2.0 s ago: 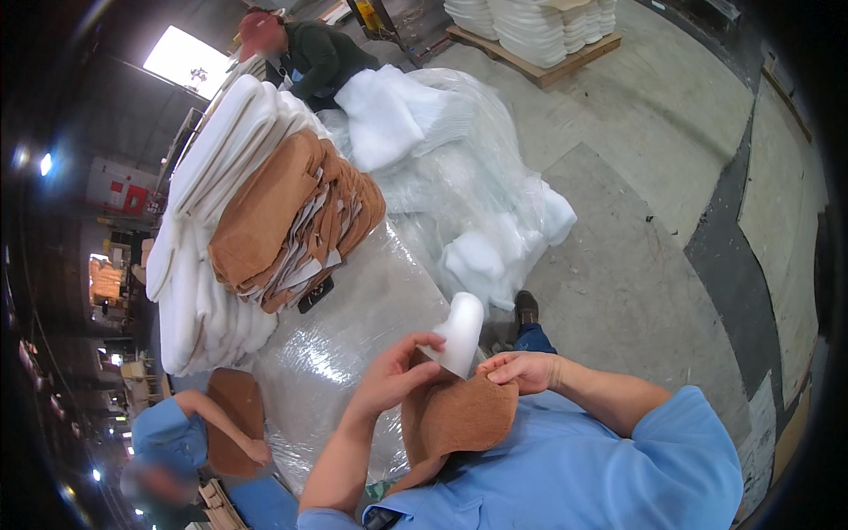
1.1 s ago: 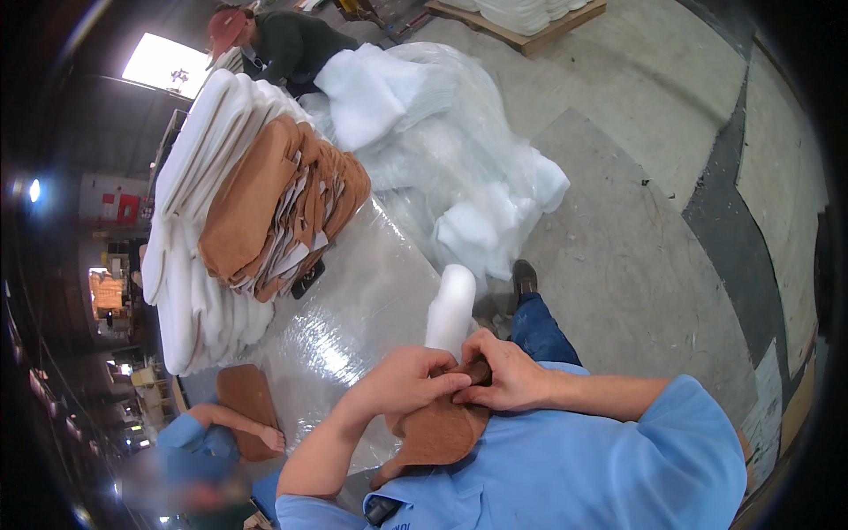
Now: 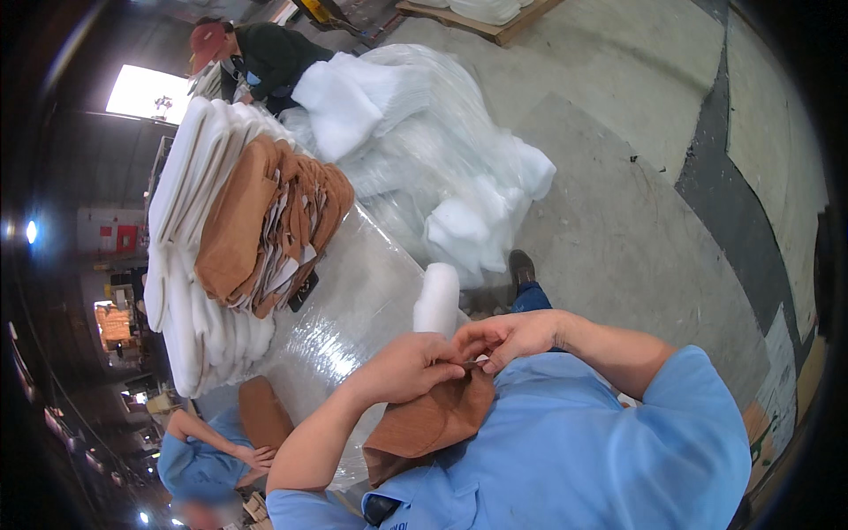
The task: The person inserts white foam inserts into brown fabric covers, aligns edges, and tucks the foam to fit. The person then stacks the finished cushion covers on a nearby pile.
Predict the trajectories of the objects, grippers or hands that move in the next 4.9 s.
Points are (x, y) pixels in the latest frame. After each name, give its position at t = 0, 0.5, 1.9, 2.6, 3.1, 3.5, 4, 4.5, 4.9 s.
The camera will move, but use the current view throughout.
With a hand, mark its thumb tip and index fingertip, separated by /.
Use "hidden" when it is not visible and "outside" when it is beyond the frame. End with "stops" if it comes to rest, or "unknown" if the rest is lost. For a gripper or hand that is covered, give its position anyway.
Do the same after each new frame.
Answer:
brown fabric cushion cover: (427, 424) (423, 415) (423, 415) (416, 410) (413, 407) (417, 388) (424, 350) (449, 325) (462, 327)
white foam insert: (437, 301) (439, 299) (438, 293) (438, 289) (433, 289) (435, 274) (437, 258) hidden hidden
left hand: (459, 372)/(456, 366) (450, 368)/(447, 364) (458, 346)/(455, 355) (464, 343)/(453, 339) (460, 353)/(440, 368) (453, 315)/(437, 311) (444, 267)/(440, 271) (456, 254)/(463, 277) (462, 260)/(470, 272)
right hand: (485, 375)/(454, 363) (469, 367)/(464, 362) (475, 354)/(475, 344) (465, 362)/(464, 362) (467, 348)/(468, 338) (458, 323)/(457, 317) (450, 275)/(450, 273) (467, 272)/(466, 280) (466, 271)/(468, 276)

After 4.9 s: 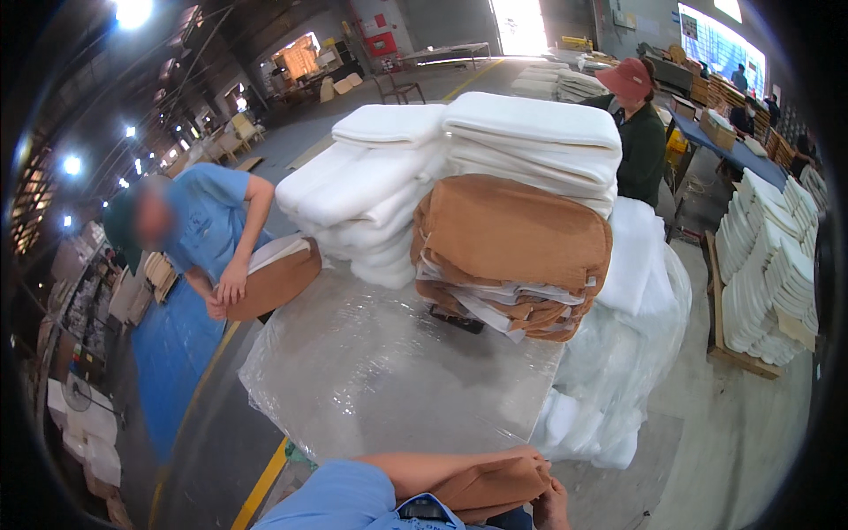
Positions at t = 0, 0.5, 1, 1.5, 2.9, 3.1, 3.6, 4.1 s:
brown fabric cushion cover: (488, 488) (491, 494) (496, 495) (502, 494) (461, 502) (458, 511) (472, 511) (473, 512)
left hand: (549, 468)/(538, 475) (549, 474)/(534, 481) (553, 468)/(533, 475) (550, 461)/(530, 469) (483, 469)/(483, 464) (471, 472)/(468, 470) (480, 465)/(474, 467) (484, 459)/(468, 464)
right hand: (539, 474)/(532, 472) (544, 464)/(533, 461) (544, 458)/(532, 460) (538, 456)/(524, 460) (531, 453)/(513, 467) (547, 455)/(530, 465) (535, 469)/(531, 468) (498, 461)/(507, 465)

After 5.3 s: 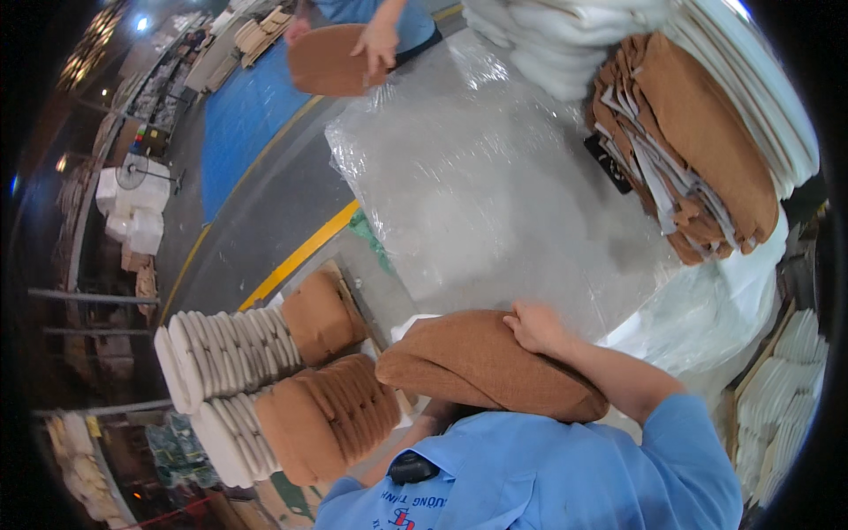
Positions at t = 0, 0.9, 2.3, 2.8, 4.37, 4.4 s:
brown fabric cushion cover: (488, 364) (592, 310) (549, 378) (544, 388) (587, 397) (586, 398)
white foam insert: (408, 326) hidden (604, 337) (590, 352) (609, 339) (609, 339)
left hand: (466, 366)/(473, 362) (595, 297)/(603, 281) (580, 326)/(571, 334) (600, 325)/(589, 328) (594, 364)/(614, 360) (593, 365)/(614, 361)
right hand: (503, 320)/(516, 320) (595, 313)/(580, 301) (596, 362)/(581, 342) (553, 379)/(537, 367) (626, 364)/(611, 364) (625, 365)/(610, 365)

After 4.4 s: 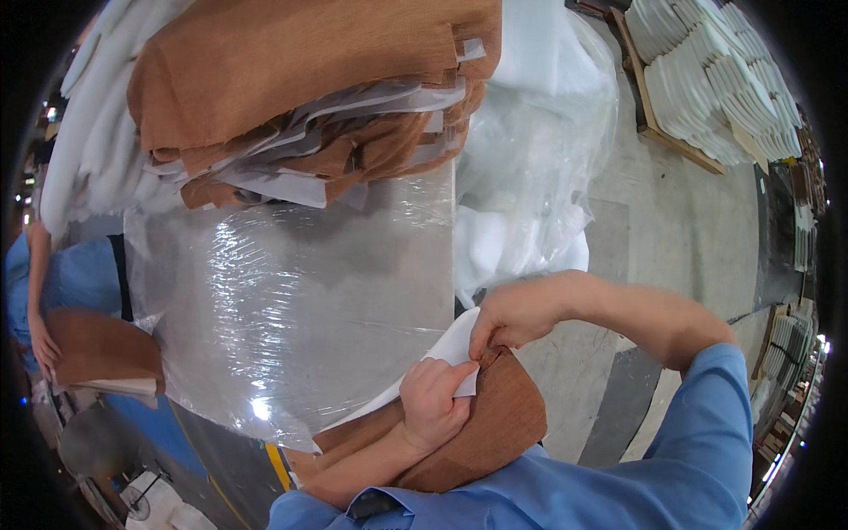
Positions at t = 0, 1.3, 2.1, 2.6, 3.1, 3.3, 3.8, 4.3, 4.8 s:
brown fabric cushion cover: (484, 427) (483, 437) (441, 450) (441, 456) (428, 441) (447, 427) (445, 421) (447, 430) (448, 456)
white foam insert: (450, 344) (448, 360) (501, 350) (493, 362) (481, 350) (483, 347) (501, 352) (487, 360) (485, 375)
left hand: (460, 388)/(474, 367) (484, 392)/(477, 381) (490, 359)/(491, 366) (473, 372)/(475, 375) (481, 359)/(485, 366) (477, 341)/(479, 348) (503, 363)/(501, 367) (493, 381)/(502, 381) (495, 399)/(488, 400)
right hand: (497, 341)/(483, 356) (497, 369)/(487, 371) (499, 402)/(526, 336) (497, 421)/(529, 352) (482, 409)/(501, 350) (484, 402)/(503, 344) (503, 405)/(512, 348) (497, 408)/(513, 349) (508, 392)/(499, 391)

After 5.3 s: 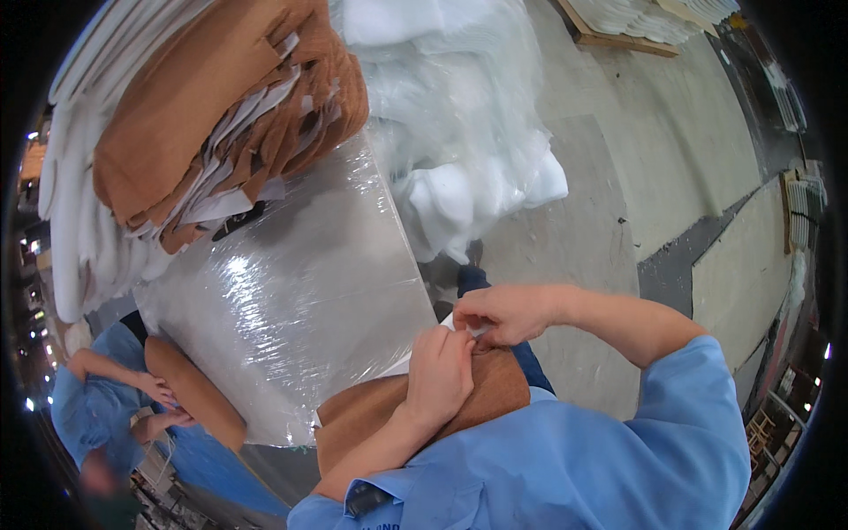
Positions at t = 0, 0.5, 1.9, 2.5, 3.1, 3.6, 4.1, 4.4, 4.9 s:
brown fabric cushion cover: (470, 397) (471, 393) (418, 381) (446, 377) (446, 372) (469, 370) (484, 372) stops
white foam insert: (447, 325) (431, 333) (450, 287) (450, 290) (458, 290) (465, 287) (448, 305) (443, 309) (457, 299)
left hand: (470, 343)/(468, 340) (465, 358)/(464, 348) (409, 314)/(420, 314) (414, 294)/(418, 304) (434, 269)/(436, 278) (459, 324)/(452, 326) (488, 356)/(470, 355) stops
right hand: (480, 348)/(466, 331) (480, 338)/(459, 337) (464, 305)/(446, 316) (461, 301)/(444, 316) (449, 314)/(435, 320) (501, 276)/(487, 271) (487, 297)/(474, 309) (486, 304)/(479, 313) (507, 288)/(499, 285)

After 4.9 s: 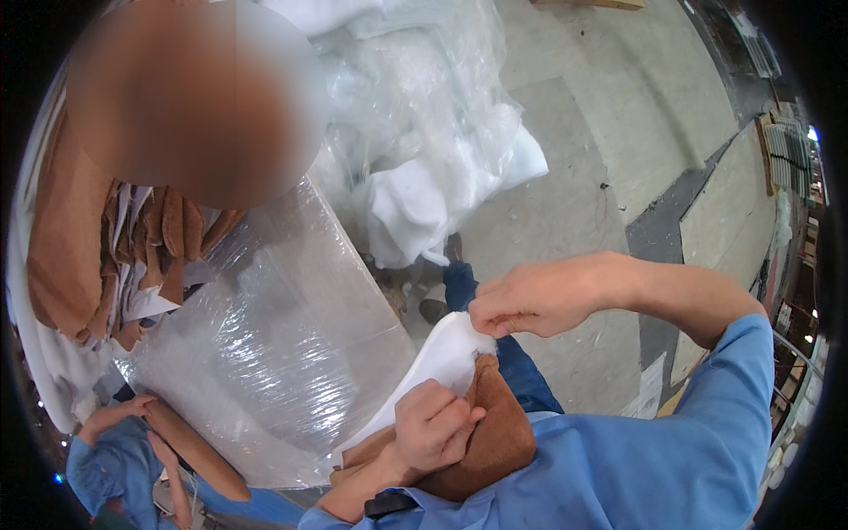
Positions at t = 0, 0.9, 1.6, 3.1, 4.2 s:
brown fabric cushion cover: (488, 437) (480, 444) (452, 422) (436, 415) (476, 481)
white foam insert: (444, 355) (443, 363) (450, 321) (455, 310) (468, 391)
left hand: (484, 411)/(464, 416) (481, 409)/(462, 413) (441, 341)/(436, 338) (429, 318)/(435, 329) (449, 410)/(433, 404)
right hand: (502, 335)/(491, 332) (487, 356)/(480, 355) (471, 336)/(477, 334) (492, 295)/(483, 307) (505, 399)/(497, 391)

